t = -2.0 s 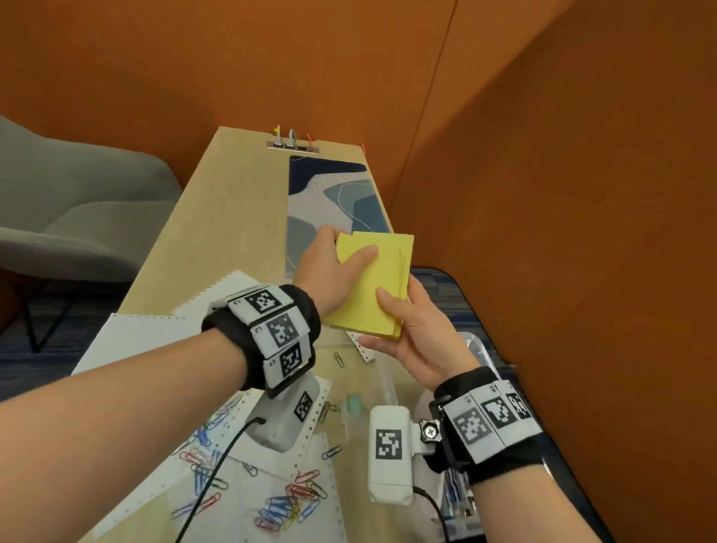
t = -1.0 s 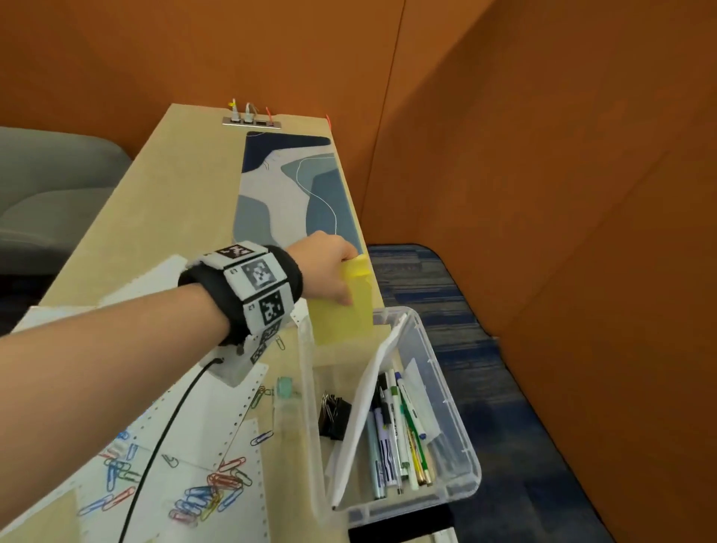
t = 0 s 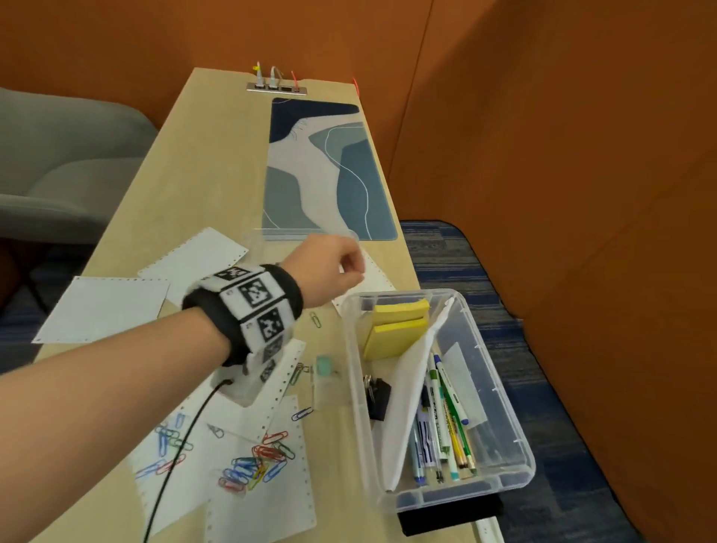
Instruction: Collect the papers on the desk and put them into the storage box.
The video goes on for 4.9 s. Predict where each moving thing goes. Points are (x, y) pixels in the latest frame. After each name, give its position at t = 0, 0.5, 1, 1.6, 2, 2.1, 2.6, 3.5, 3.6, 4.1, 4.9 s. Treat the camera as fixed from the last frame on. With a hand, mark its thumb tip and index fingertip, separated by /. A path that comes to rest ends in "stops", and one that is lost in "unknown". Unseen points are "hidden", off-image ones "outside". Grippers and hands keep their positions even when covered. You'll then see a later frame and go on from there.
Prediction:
white punched paper sheet: (252, 397) (252, 397) (249, 372) (170, 352) (55, 393) (50, 402) (97, 357) (149, 260) (116, 246) (83, 314) (104, 343)
white punched paper sheet: (261, 481) (261, 481) (261, 481) (256, 469) (249, 463) (248, 463) (230, 394) (310, 276) (318, 275) (327, 279) (205, 226)
white punched paper sheet: (370, 278) (370, 278) (370, 278) (370, 278) (370, 278) (370, 278) (370, 278) (370, 278) (370, 278) (339, 282) (219, 229)
white punched paper sheet: (103, 309) (103, 309) (103, 309) (103, 309) (103, 309) (103, 309) (103, 309) (103, 309) (103, 309) (77, 329) (94, 363)

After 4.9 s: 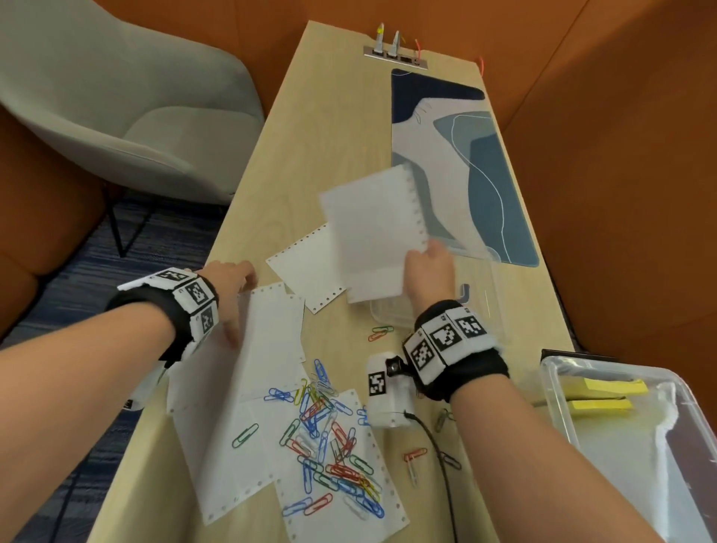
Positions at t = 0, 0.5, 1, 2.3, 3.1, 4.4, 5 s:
white punched paper sheet: (247, 347) (245, 354) (242, 355) (278, 271) (235, 355) (281, 301) (219, 306)
white punched paper sheet: (375, 233) (318, 262) (311, 268) (387, 283) hidden hidden hidden
white punched paper sheet: (375, 233) (319, 263) (312, 268) hidden hidden hidden hidden
white punched paper sheet: (307, 269) (307, 269) (321, 243) hidden hidden hidden hidden
white punched paper sheet: (339, 476) (339, 476) (339, 476) (339, 476) (329, 476) (383, 334) (231, 309)
left hand: (235, 348)/(250, 287) (235, 357)/(242, 301) (242, 351)/(244, 306) (258, 265)/(257, 243) (236, 358)/(229, 326) (290, 361)/(296, 296) (224, 280)/(184, 299)
right hand: (418, 257)/(415, 242) (353, 261)/(346, 262) (351, 271)/(351, 270) (396, 263)/(375, 263) (327, 497)/(387, 442) (360, 314)/(357, 313) (243, 469)/(240, 412)

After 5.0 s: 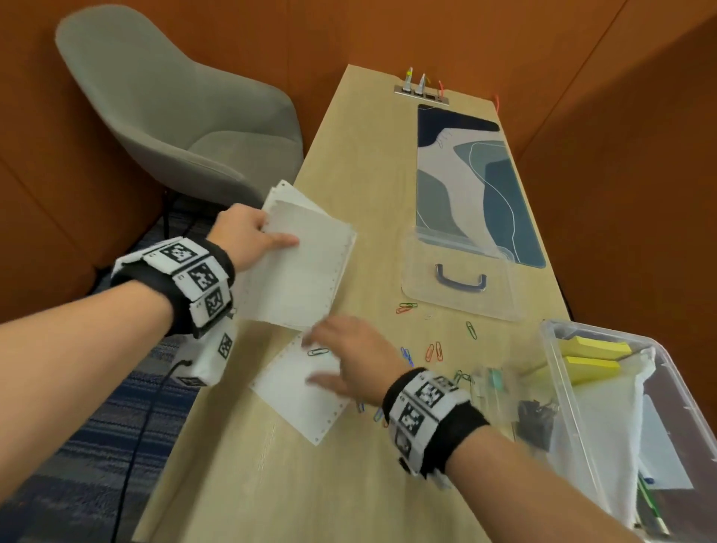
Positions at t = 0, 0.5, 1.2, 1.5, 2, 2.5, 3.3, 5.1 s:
white punched paper sheet: (294, 257) (281, 273) (341, 253) (397, 279) (404, 281) (464, 231) (598, 273) hidden
white punched paper sheet: (297, 266) (287, 281) hidden hidden hidden hidden hidden hidden
white punched paper sheet: (300, 389) (303, 374) (382, 287) hidden hidden hidden hidden hidden
left hand: (301, 237)/(268, 251) (285, 249)/(275, 253) (329, 228)/(331, 231) (389, 208)/(395, 230) (425, 241)/(388, 159) (414, 193)/(412, 191) (592, 253)/(551, 210) unknown
right hand: (307, 375)/(304, 338) (316, 426)/(317, 379) (420, 260)/(417, 259) (440, 241)/(444, 245) (418, 253)/(409, 241) (522, 228)/(512, 216) (627, 268)/(640, 238) unknown

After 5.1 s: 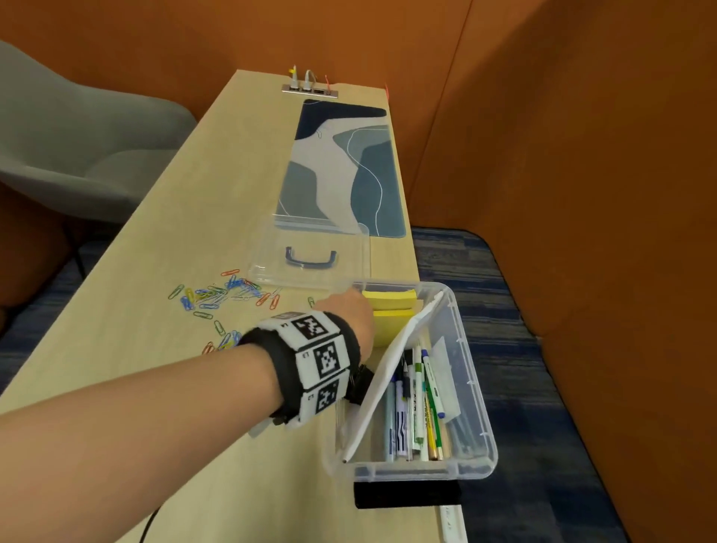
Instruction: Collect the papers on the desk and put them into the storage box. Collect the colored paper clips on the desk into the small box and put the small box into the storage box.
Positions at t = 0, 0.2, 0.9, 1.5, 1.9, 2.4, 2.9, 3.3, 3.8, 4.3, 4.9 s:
colored paper clips: (224, 302) (224, 302) (224, 302) (224, 302) (206, 328) (214, 339) (224, 355) (230, 359) (211, 328) (212, 339) (196, 330)
small clear plastic box: (315, 359) (315, 359) (315, 359) (315, 359) (304, 353) (291, 345) (288, 332) (287, 308) (297, 278) (299, 291) (282, 343)

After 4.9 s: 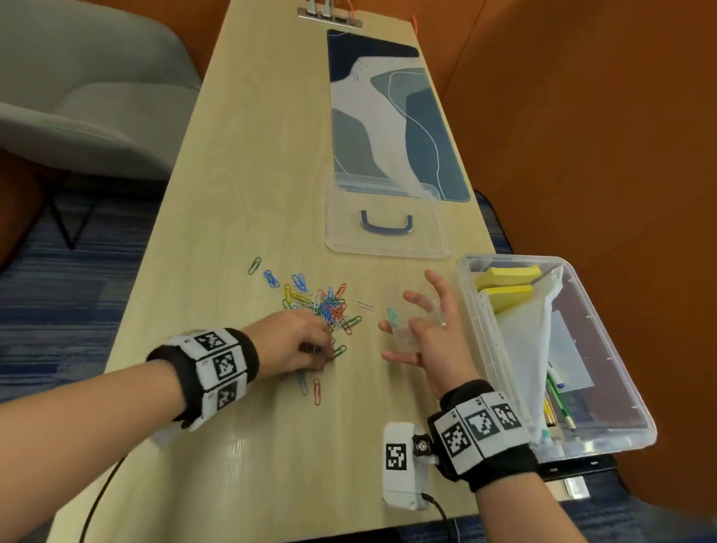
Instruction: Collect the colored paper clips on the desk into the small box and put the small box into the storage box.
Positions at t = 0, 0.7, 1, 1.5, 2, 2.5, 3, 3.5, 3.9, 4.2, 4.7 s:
colored paper clips: (317, 313) (311, 299) (309, 308) (311, 310) (317, 318) (308, 332) (322, 335) (289, 338) (294, 343) (303, 360) (356, 344)
small clear plastic box: (412, 325) (408, 323) (408, 327) (397, 329) (379, 330) (377, 334) (382, 336) (394, 333) (391, 338) (388, 342) (382, 342)
left hand: (324, 361)/(334, 356) (367, 346)/(376, 306) (356, 386)/(363, 367) (313, 317)/(305, 257) (334, 341)/(342, 304) (323, 304)/(332, 295) (354, 306)/(367, 290) (319, 340)/(325, 281) (291, 391)/(328, 329) (297, 363)/(310, 359) (369, 340)/(380, 327)
right hand: (409, 325)/(422, 268) (392, 308)/(420, 288) (403, 302)/(422, 294) (369, 312)/(404, 280) (351, 343)/(384, 285) (358, 357)/(386, 291) (363, 360)/(393, 296) (371, 355)/(408, 289) (370, 359)/(403, 291) (369, 364)/(397, 295) (359, 370)/(387, 298)

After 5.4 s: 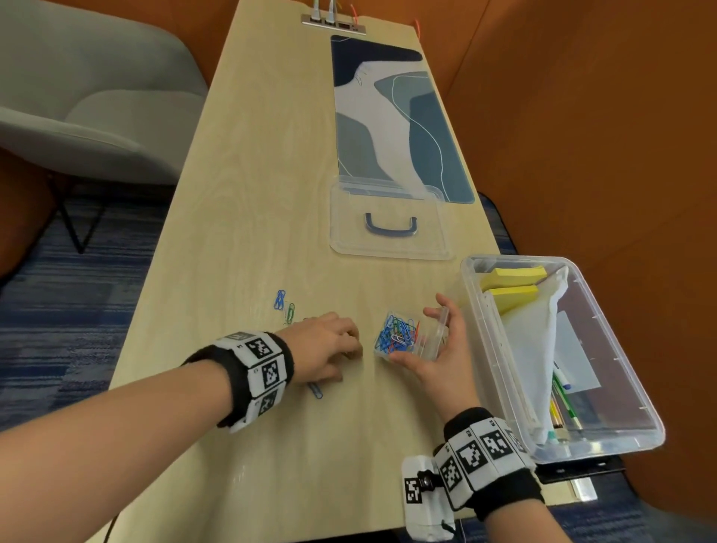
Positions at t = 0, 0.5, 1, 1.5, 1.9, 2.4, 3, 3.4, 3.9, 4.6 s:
colored paper clips: (325, 358) (290, 346) (296, 357) (349, 341) (273, 363) (299, 358) (317, 359) (369, 347) (323, 358) (339, 366)
small clear plastic box: (409, 337) (396, 334) (379, 336) (366, 344) (373, 343) (385, 343) (389, 347) (390, 349) (396, 347) (398, 343)
left hand: (345, 373)/(361, 351) (293, 379)/(294, 286) (299, 369)/(316, 351) (352, 339)/(358, 327) (240, 397)/(264, 352) (287, 383)/(291, 307) (319, 367)/(328, 357) (377, 342)/(386, 331) (300, 407)/(317, 320) (336, 362)/(342, 353)
right hand: (389, 355)/(430, 295) (374, 356)/(412, 292) (361, 358)/(394, 291) (346, 372)/(379, 301) (356, 369)/(393, 300) (368, 367)/(405, 301) (374, 372)/(408, 305) (369, 374)/(402, 306) (380, 372)/(418, 307) (382, 367)/(422, 302)

